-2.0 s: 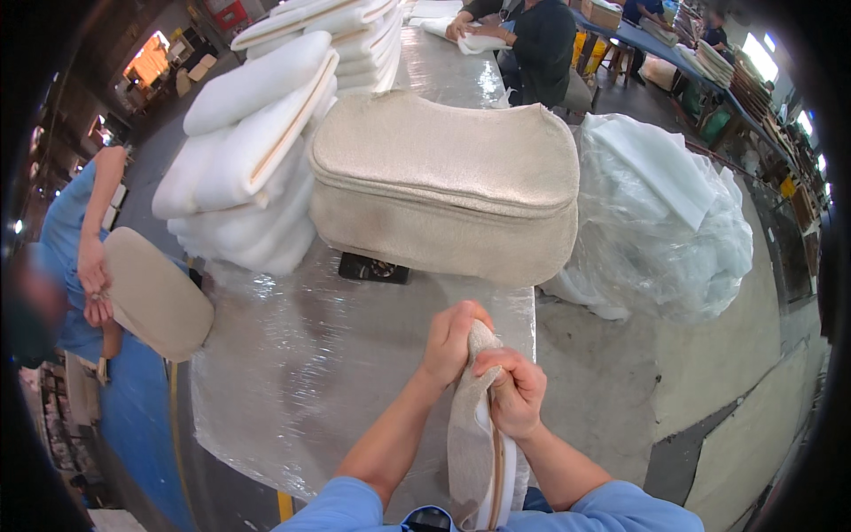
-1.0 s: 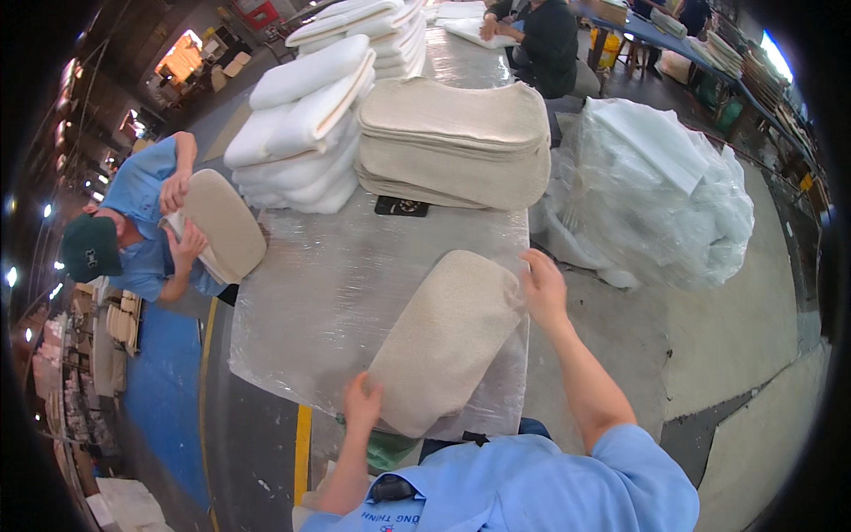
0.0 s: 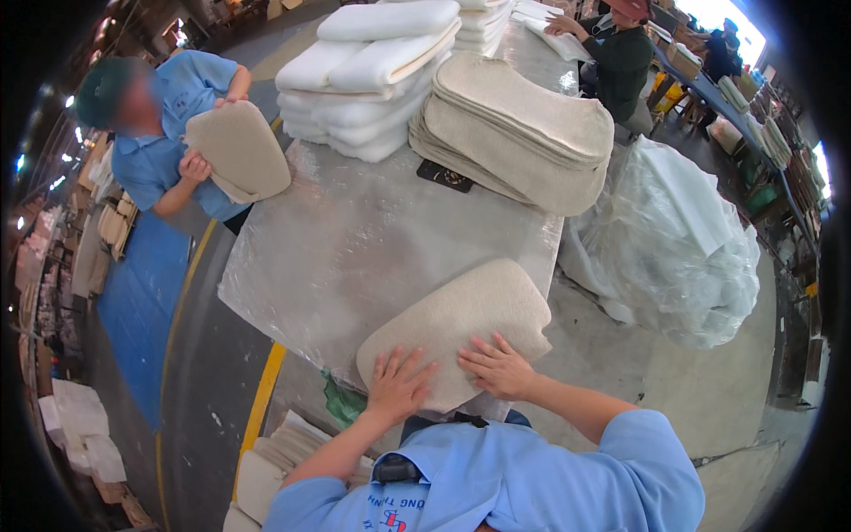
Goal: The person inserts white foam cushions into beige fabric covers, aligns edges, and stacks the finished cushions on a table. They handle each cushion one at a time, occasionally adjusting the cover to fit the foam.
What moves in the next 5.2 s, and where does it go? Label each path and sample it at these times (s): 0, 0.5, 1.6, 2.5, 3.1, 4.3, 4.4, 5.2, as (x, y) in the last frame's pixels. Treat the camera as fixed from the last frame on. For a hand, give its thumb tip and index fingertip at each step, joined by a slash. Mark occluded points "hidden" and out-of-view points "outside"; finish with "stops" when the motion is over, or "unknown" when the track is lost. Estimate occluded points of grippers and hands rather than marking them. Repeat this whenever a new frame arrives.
beige covered cushion: (455, 332) (452, 340) (456, 390) (454, 381) (453, 383) (448, 351) (447, 350) (454, 380)
left hand: (427, 388)/(435, 363) (358, 367)/(362, 363) (372, 413)/(367, 394) (421, 343)/(409, 345) (395, 338)/(386, 343) (403, 388)/(383, 365) (402, 387)/(381, 364) (357, 375)/(366, 384)
right hand: (473, 383)/(459, 359) (516, 253)/(520, 254) (536, 338)/(533, 344) (488, 319)/(498, 319) (484, 317)/(492, 313) (471, 378)/(469, 349) (481, 377)/(480, 346) (515, 342)/(509, 340)

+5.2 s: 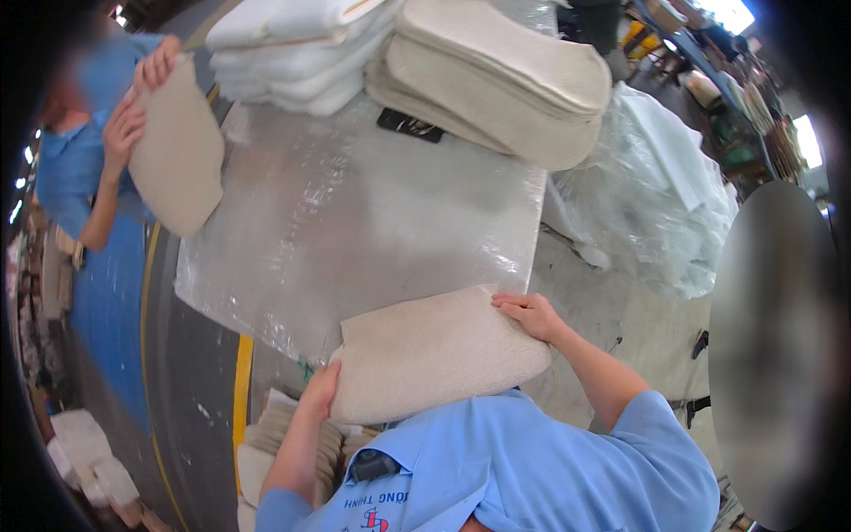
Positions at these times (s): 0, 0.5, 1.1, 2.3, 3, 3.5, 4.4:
beige covered cushion: (439, 354) (428, 336) (423, 328) (428, 358) (425, 371) (413, 374) (419, 394)
left hand: (335, 361)/(346, 367) (283, 343)/(313, 340) (284, 357)/(311, 349) (431, 406)/(389, 388) (433, 421)/(423, 410) (386, 399)/(351, 406) (402, 421)/(387, 411)
right hand: (500, 308)/(493, 304) (543, 269)/(506, 288) (538, 262)/(504, 271) (445, 327)/(434, 297) (442, 280)/(423, 252) (439, 307)/(412, 276) (428, 332)/(412, 300)

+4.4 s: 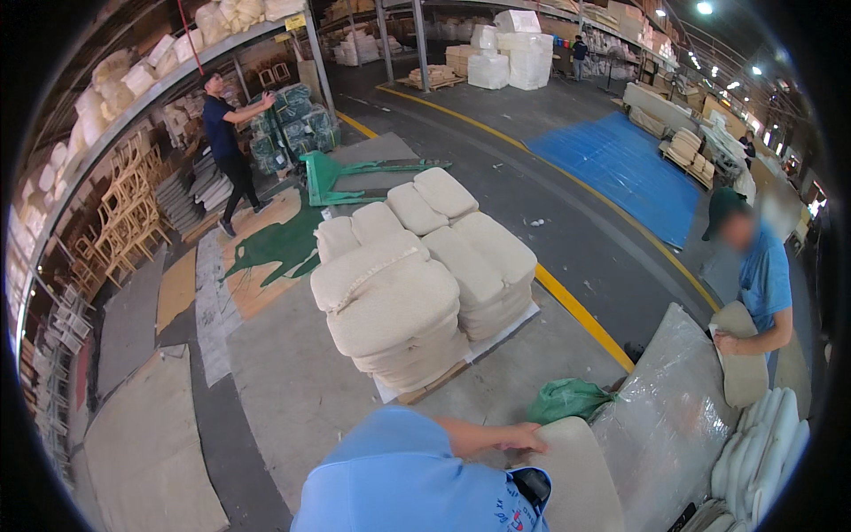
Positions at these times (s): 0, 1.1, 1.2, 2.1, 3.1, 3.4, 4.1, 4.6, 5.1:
beige covered cushion: (574, 481) (420, 271) (411, 272) (417, 265) stops
left hand: (552, 453)/(551, 439) (321, 335)/(327, 337) (316, 393)/(312, 397) (311, 490)/(315, 492) (231, 495)/(239, 500) (224, 474)/(231, 478) (286, 396)/(290, 394) (398, 399)/(400, 391) (496, 441)/(495, 434)
right hand: (586, 501)/(605, 498) (443, 301)/(457, 303) (438, 300)/(450, 301) (177, 384)/(167, 350) (106, 414)/(105, 393) (224, 402)/(222, 381) outside (615, 259)/(618, 259) (752, 412)/(742, 411)

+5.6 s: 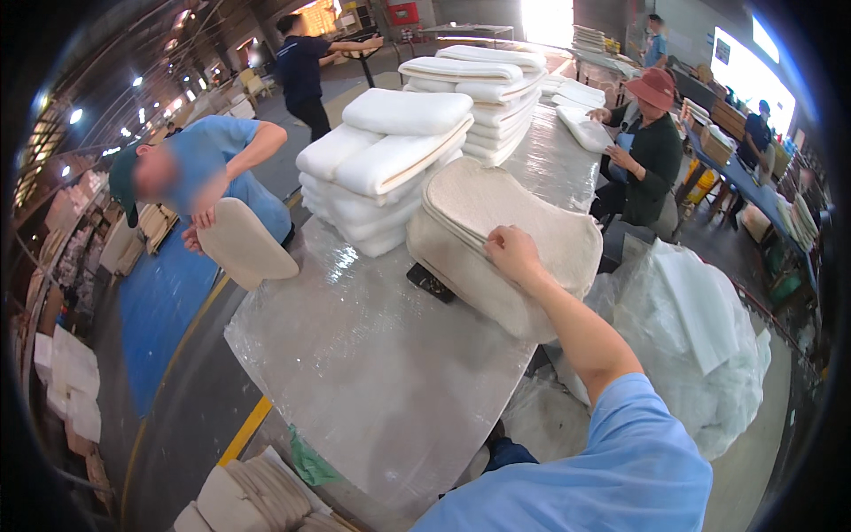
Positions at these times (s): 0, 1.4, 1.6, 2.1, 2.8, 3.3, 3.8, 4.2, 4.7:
empty beige fabric cover: (513, 223) (397, 427) (400, 437) (383, 434) (395, 391) stops
white foam cushion: (407, 110) (407, 110) (407, 110) (407, 110) (407, 110) (407, 110) (402, 110) (399, 97) (395, 96)
left hand: (365, 489)/(365, 487) (402, 472)/(401, 462) (379, 495)/(382, 489) (372, 495)/(384, 484) (317, 425)/(310, 411) (371, 463)/(376, 459) (379, 471)/(384, 469) (393, 491)/(396, 488) (392, 521)/(396, 518)
right hand: (485, 244)/(491, 238) (371, 438)/(370, 439) (417, 431)/(417, 430) (390, 502)/(378, 485) (464, 354)/(457, 340) (460, 148)/(457, 152) (439, 110)/(443, 117) (419, 87)/(421, 92) (445, 82)/(444, 81)

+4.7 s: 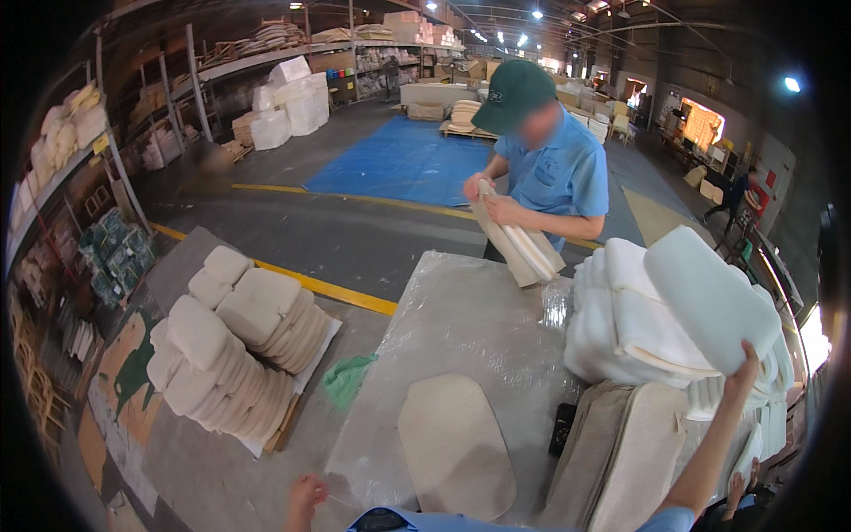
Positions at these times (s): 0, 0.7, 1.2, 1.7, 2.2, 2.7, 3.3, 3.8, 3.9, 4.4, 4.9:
white foam cushion: (711, 298) (402, 483) (384, 481) (388, 483) (373, 468) (366, 474) (354, 479) (354, 476) (351, 475) (356, 476) (371, 473)
left hand: (317, 470)/(320, 470) (357, 450)/(379, 429) (328, 440)/(333, 436) (363, 396)/(367, 409) (326, 366)/(334, 381) (342, 476)/(369, 460) (333, 476)/(356, 473) (338, 477)/(357, 475) (338, 477)/(356, 476) (347, 485)/(364, 481) (366, 479)/(374, 474)
right hand: (743, 336)/(742, 330) (408, 449)/(409, 426) (434, 445)/(455, 430) outside outside outside/(432, 531) (395, 516)/(411, 513) (426, 502)/(439, 503) (419, 493)/(435, 490) (421, 457)/(424, 451) (476, 426)/(481, 425)

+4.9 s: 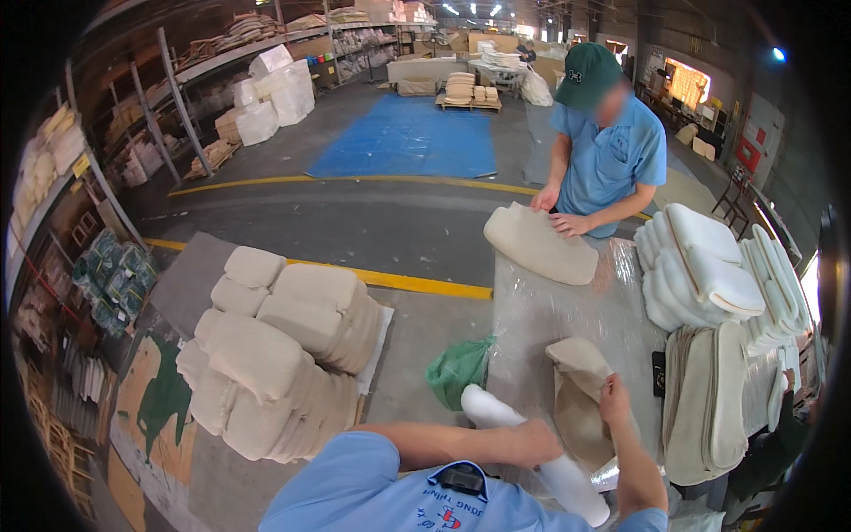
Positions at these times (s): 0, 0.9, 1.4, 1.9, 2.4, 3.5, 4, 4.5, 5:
empty beige fabric cover: (585, 402) (591, 376) (570, 320) (596, 369) (621, 370) (575, 439) (573, 457) (559, 440) (520, 427)
left hand: (534, 463)/(541, 454) (577, 392)/(575, 371) (565, 296)/(583, 292) (605, 341)/(622, 343) (603, 344)/(617, 346) (521, 421)/(523, 429) (517, 422)/(523, 423) (496, 420)/(508, 426) (464, 396)/(473, 403)
right hand: (606, 381)/(608, 380) (636, 324)/(636, 328) (568, 394)/(568, 395) (633, 361)/(637, 335) (660, 365)/(655, 354) (527, 381)/(525, 392) (522, 440)/(529, 443) (516, 414)/(519, 420) (469, 391)/(474, 399)

